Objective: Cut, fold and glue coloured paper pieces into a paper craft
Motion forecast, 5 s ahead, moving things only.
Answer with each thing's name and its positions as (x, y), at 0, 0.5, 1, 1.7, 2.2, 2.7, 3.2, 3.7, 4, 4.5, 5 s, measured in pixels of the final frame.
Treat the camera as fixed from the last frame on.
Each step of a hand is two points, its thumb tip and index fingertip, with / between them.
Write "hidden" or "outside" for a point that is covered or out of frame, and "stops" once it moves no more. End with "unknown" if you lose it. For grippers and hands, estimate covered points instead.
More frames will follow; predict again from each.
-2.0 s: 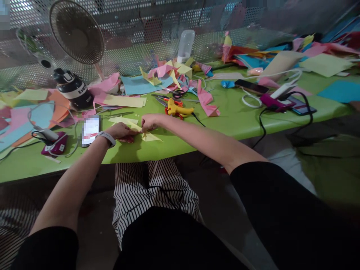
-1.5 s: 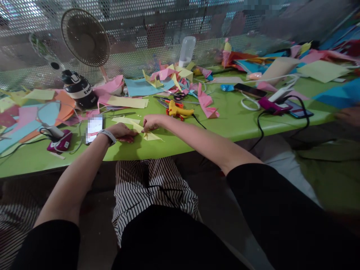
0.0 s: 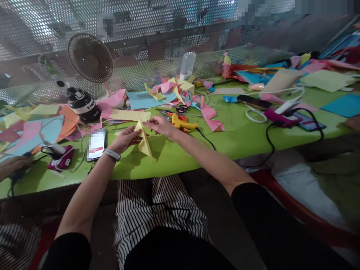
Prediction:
folded yellow paper craft: (143, 138) (146, 130) (145, 128) (150, 112) (139, 116) (140, 122) (145, 135) (145, 133) (145, 132) (146, 135) (146, 136)
left hand: (143, 131)/(143, 131) (148, 130)/(146, 131) (144, 126)/(145, 131) (139, 124)/(141, 120) (133, 117)/(135, 122) (140, 121)/(140, 128) (146, 132)/(145, 135) (146, 130)/(147, 135) (145, 130)/(147, 131) (147, 134)/(149, 134) (147, 135)/(149, 135)
right hand: (142, 125)/(147, 128) (144, 112)/(149, 118) (143, 116)/(149, 123) (147, 114)/(147, 117) (150, 112)/(150, 118) (143, 123)/(149, 126) (146, 116)/(145, 126) unknown

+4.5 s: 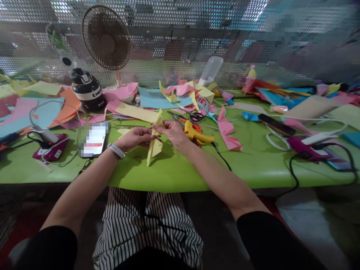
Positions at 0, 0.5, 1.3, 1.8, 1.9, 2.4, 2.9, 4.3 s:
left hand: (156, 138)/(158, 137) (156, 139)/(158, 139) (153, 137)/(154, 136) (156, 134)/(156, 139) (156, 135)/(156, 139) (155, 142)/(160, 136) (154, 141)/(159, 136) (156, 130)/(156, 135)
right hand: (152, 127)/(154, 127) (154, 124)/(153, 123) (159, 131)/(147, 128) (160, 124)/(151, 121) (158, 122)/(153, 125) (155, 124)/(157, 128) (156, 125)/(156, 128) (159, 118)/(156, 127)

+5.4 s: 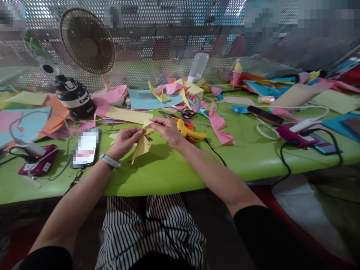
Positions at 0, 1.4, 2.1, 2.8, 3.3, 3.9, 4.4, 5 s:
folded yellow paper craft: (143, 139) (135, 132) (136, 132) (134, 131) (131, 125) (144, 141) (148, 144) (149, 143)
orange utility knife: (176, 119) (176, 119) (176, 119) (174, 117) (179, 90) (216, 88) (210, 99) (213, 102)
left hand: (146, 131)/(149, 135) (133, 124)/(136, 127) (134, 126)/(136, 128) (133, 123)/(137, 128) (126, 124)/(130, 125) (134, 143)/(136, 146) (137, 147)/(138, 148) (137, 148)/(138, 149)
right hand: (149, 125)/(146, 126) (194, 120)/(190, 120) (192, 106)/(190, 108) (161, 105)/(165, 105) (178, 74)/(173, 82) (178, 109)/(172, 117) (171, 124)/(172, 128) (173, 126)/(172, 130)

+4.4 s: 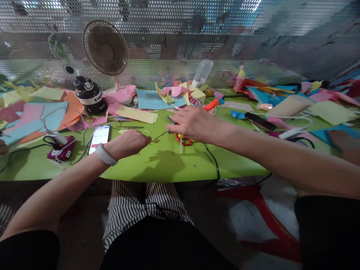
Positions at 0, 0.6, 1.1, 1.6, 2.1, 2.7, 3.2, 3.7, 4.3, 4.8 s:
folded yellow paper craft: (153, 140) (154, 140) (158, 141) (157, 144) (156, 143) (155, 143) (139, 135) (140, 140) (144, 134) (148, 140)
orange utility knife: (207, 107) (209, 110) (199, 118) (196, 118) (191, 123) (192, 124) (161, 119) (155, 132) stops
left hand: (144, 142)/(144, 143) (144, 143)/(145, 144) (146, 142)/(147, 147) (149, 144)/(148, 150) (146, 145)/(144, 151) (148, 146)/(147, 151) (136, 134)/(135, 140) (143, 135)/(144, 139) (148, 133)/(148, 138) (152, 132)/(152, 138)
right hand: (173, 126)/(174, 129) (176, 127)/(175, 130) (174, 133)/(172, 137) (174, 135)/(173, 138) (166, 135)/(168, 137) (167, 135)/(168, 137) (158, 122)/(160, 125) unknown

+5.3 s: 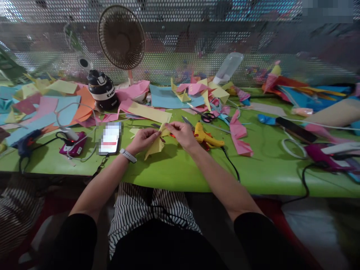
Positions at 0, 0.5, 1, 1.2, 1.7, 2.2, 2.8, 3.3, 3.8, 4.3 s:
folded yellow paper craft: (159, 140) (162, 141) (155, 130) (156, 130) (156, 125) (154, 124) (155, 122) (153, 123) stops
left hand: (162, 134)/(162, 139) (162, 135)/(160, 140) (153, 124)/(151, 130) (155, 125)/(153, 131) (155, 124)/(153, 130) (154, 124)/(153, 129) (153, 124)/(154, 128) (159, 129)/(155, 131) (158, 128)/(155, 129) (156, 127)/(152, 124)
right hand: (165, 123)/(165, 130) (166, 123)/(164, 124) (157, 142)/(148, 141) (158, 141)/(150, 139) (157, 140)/(154, 139) (157, 137)/(157, 138) (157, 133)/(161, 137) (158, 134)/(160, 138) (158, 135)/(158, 134) (158, 132)/(162, 135)

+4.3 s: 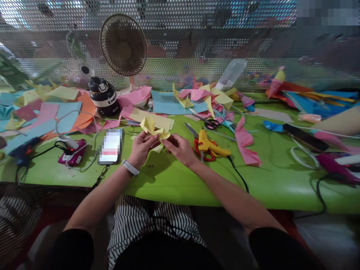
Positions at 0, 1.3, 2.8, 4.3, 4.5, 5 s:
left hand: (160, 136)/(155, 132) (160, 137)/(158, 132) (162, 138)/(161, 133) (164, 141)/(161, 146) stops

